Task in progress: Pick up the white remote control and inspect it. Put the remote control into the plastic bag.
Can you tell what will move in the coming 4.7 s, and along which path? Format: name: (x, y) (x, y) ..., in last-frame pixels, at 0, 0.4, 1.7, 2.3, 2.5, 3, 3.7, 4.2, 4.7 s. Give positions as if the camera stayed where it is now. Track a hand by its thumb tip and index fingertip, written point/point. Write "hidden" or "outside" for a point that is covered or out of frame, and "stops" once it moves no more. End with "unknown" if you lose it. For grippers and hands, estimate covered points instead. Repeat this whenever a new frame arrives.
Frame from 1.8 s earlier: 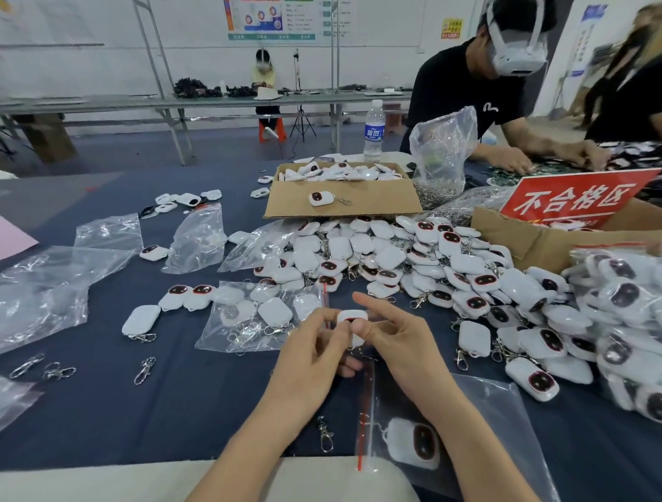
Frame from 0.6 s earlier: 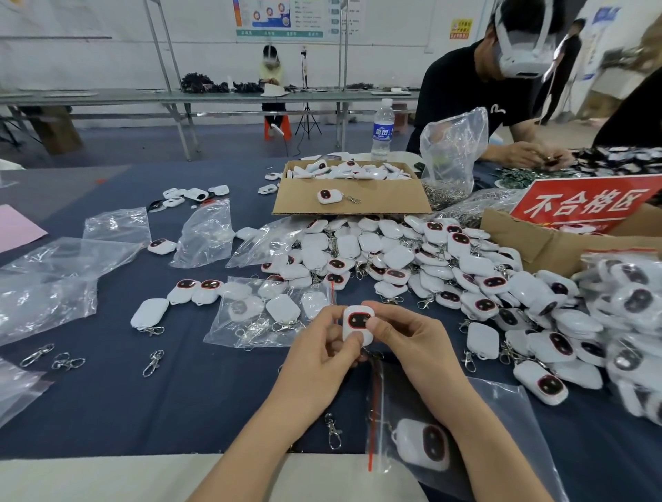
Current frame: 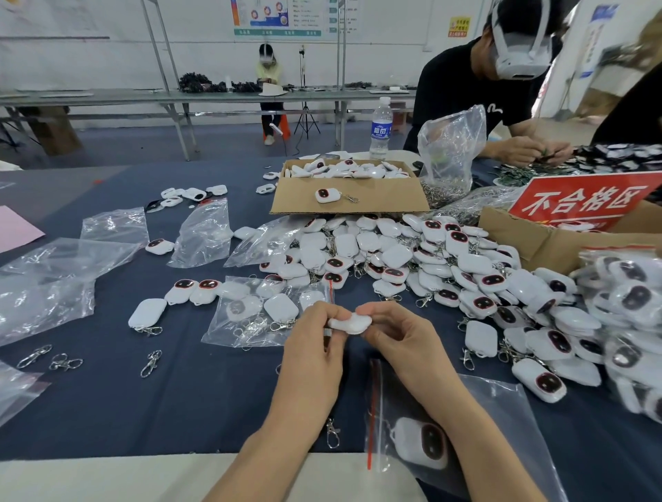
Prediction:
white keychain remote control: (351, 324) (351, 319) (359, 325) (342, 353) (367, 384) (406, 390) (431, 405) (452, 418) (452, 418)
white keychain remote control: (481, 338) (481, 338) (481, 338) (481, 338) (481, 338) (481, 338) (481, 338) (430, 330) (377, 320)
left hand: (344, 324)/(351, 320) (339, 333)/(350, 310) (345, 312)/(357, 342) (335, 323)/(340, 347) (358, 359)/(367, 375) (389, 363)/(399, 359) (424, 401)/(423, 375) (354, 335)/(375, 331) (378, 326)/(381, 313)
right hand: (364, 331)/(355, 314) (356, 329)/(353, 300) (372, 299)/(367, 331) (394, 287)/(367, 302) (389, 291)/(364, 310) (384, 292)/(357, 313) (382, 281)/(356, 304) (445, 323)/(447, 295) (376, 292)/(374, 258)

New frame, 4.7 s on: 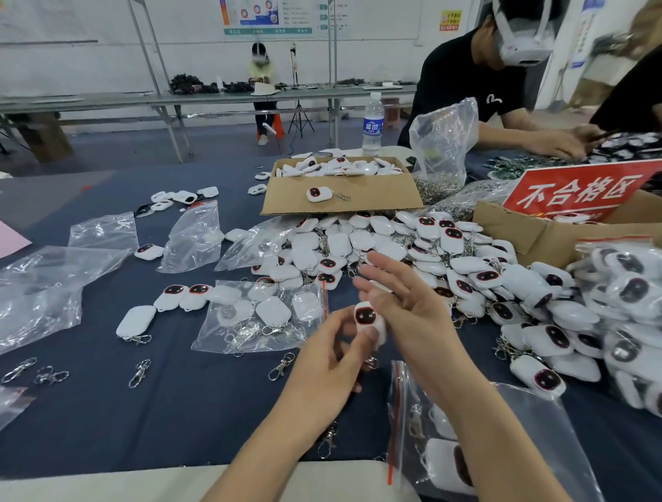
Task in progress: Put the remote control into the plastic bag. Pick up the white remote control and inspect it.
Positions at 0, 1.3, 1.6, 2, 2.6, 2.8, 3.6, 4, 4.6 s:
white keychain remote control: (369, 322) (352, 311) (348, 312) (351, 309) (352, 308) (346, 313) (338, 313) (353, 316) (364, 382)
left hand: (371, 328)/(374, 313) (355, 323)/(356, 302) (352, 322)/(351, 301) (354, 316)/(349, 299) (344, 311)/(338, 286) (340, 313)/(340, 294) (324, 309)/(337, 293) (339, 312)/(356, 312) (352, 361)/(355, 391)
right hand: (368, 292)/(364, 258) (361, 303)/(353, 291) (357, 307)/(350, 293) (362, 307)/(354, 292) (352, 319)/(350, 296) (351, 326)/(341, 290) (348, 321)/(338, 289) (357, 300)/(360, 314) (383, 326)/(387, 343)

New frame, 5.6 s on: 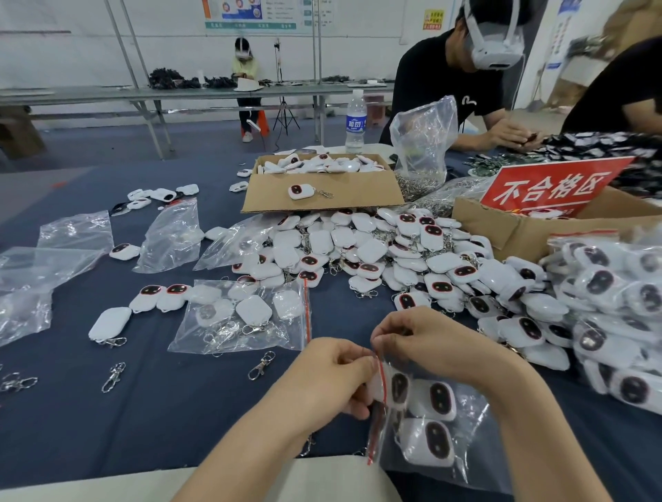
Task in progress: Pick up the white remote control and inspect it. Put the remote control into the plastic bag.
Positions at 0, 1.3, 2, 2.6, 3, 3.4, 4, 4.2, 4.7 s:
clear zip bag with red strip: (440, 424) (425, 404) stops
white keychain remote control: (412, 301) (396, 304) (323, 315) (328, 314) (329, 310) (331, 311) (331, 304) (330, 304) (324, 311)
left hand: (371, 362)/(383, 367) (311, 326)/(333, 317) (316, 308)/(328, 310) (322, 307)/(335, 309) (333, 318)/(336, 300) (335, 318)/(340, 300) (328, 309)/(325, 301) (331, 305)/(330, 286) (312, 314)/(318, 304)
right hand: (371, 339)/(372, 351) (369, 313)/(395, 294) (332, 308)/(328, 310) (335, 303)/(328, 304) (340, 304)/(333, 301) (342, 306)/(336, 304) (342, 307)/(338, 300) (340, 315)/(333, 300) (338, 311)/(328, 290)

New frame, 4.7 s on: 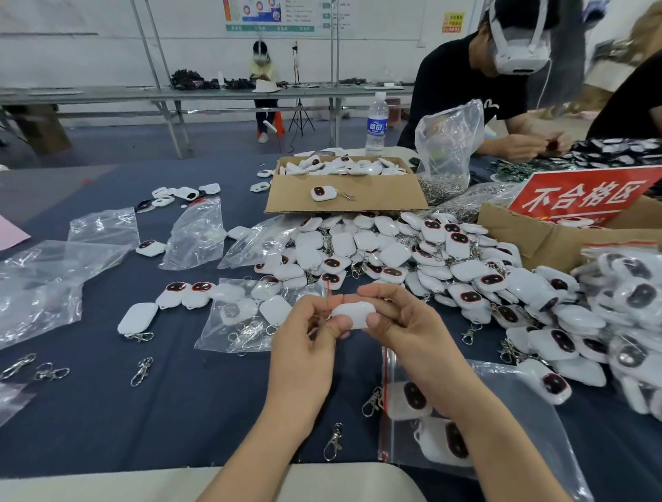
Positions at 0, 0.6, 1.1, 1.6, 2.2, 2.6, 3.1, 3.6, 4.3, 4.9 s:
white keychain remote control: (353, 315) (374, 312) (365, 363) (413, 374) (432, 375) stops
white keychain remote control: (467, 295) (467, 295) (467, 295) (467, 295) (464, 296) (462, 297) (421, 280) (356, 312) (350, 308) (352, 305)
left hand: (339, 317)/(347, 308) (371, 323)/(378, 302) (345, 349)/(354, 368) (389, 368)/(403, 367) (347, 328)/(367, 330) (350, 330)/(367, 329) (346, 317)/(365, 318) (341, 302)/(347, 291) (346, 306)/(352, 303) (358, 315)/(357, 292)
right hand: (365, 316)/(356, 294) (387, 291)/(371, 293) (386, 335)/(383, 340) (394, 342)/(381, 334) (413, 301)/(401, 297) (459, 319)/(471, 288) (429, 275)/(426, 299) (368, 308)/(353, 287) (356, 304)/(347, 294) (361, 298)/(355, 288)

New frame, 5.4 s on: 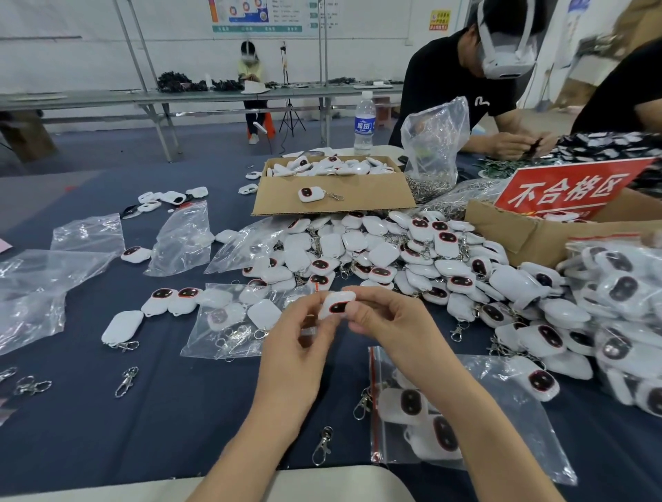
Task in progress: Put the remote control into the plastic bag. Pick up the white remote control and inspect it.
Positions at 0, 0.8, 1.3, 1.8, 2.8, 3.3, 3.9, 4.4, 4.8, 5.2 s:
white keychain remote control: (336, 305) (323, 313) (342, 365) (401, 369) (412, 371) stops
white keychain remote control: hidden hidden hidden hidden hidden (488, 292) (368, 324) (352, 313) (357, 323) (356, 323)
left hand: (336, 314)/(341, 293) (315, 324)/(313, 316) (330, 363)/(352, 363) (377, 364)/(386, 353) (321, 334)/(340, 318) (320, 332)/(340, 317) (346, 312)/(372, 318) (350, 318)/(368, 323) (351, 318)/(355, 322) (351, 319)/(358, 321)
right hand: (345, 305)/(337, 293) (340, 313)/(335, 283) (384, 314)/(375, 315) (379, 340)/(365, 330) (492, 312)/(472, 281) (500, 295)/(480, 267) (374, 303)/(359, 284) (359, 306)/(354, 302) (365, 313)/(360, 314) (362, 312)/(358, 317)

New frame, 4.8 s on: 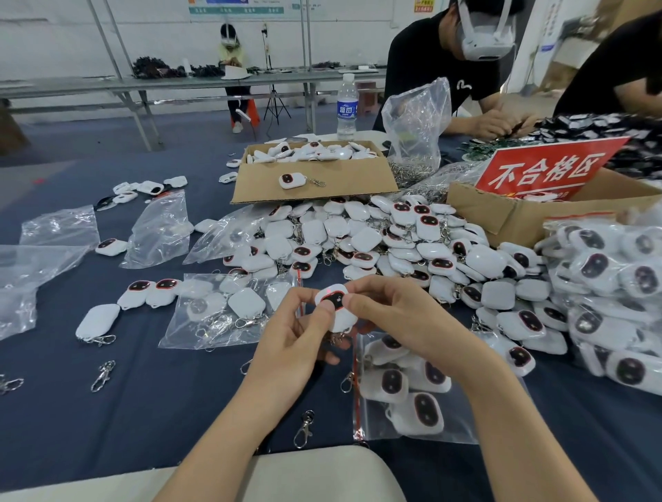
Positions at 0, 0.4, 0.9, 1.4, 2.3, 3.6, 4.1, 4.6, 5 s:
clear zip bag with red strip: (437, 389) (437, 389) (437, 389) (437, 389) (437, 389) (433, 390) (439, 391) (440, 375) (440, 377)
white keychain remote control: (336, 307) (336, 308) (340, 307) (339, 310) (307, 316) (338, 374) (369, 392) (364, 345) (375, 354)
left hand: (331, 303)/(335, 306) (330, 303)/(337, 305) (340, 315)/(344, 298) (341, 315)/(346, 301) (318, 321)/(317, 310) (321, 362)/(343, 366) (359, 371)/(361, 371) (381, 351)/(373, 308) (372, 337)/(373, 325)
right hand: (344, 297)/(339, 299) (341, 296)/(338, 302) (343, 293)/(339, 303) (344, 299)/(340, 303) (325, 323)/(329, 317) (356, 337)/(354, 330) (366, 331)/(366, 339) (392, 294)/(390, 307) (405, 279)/(399, 289)

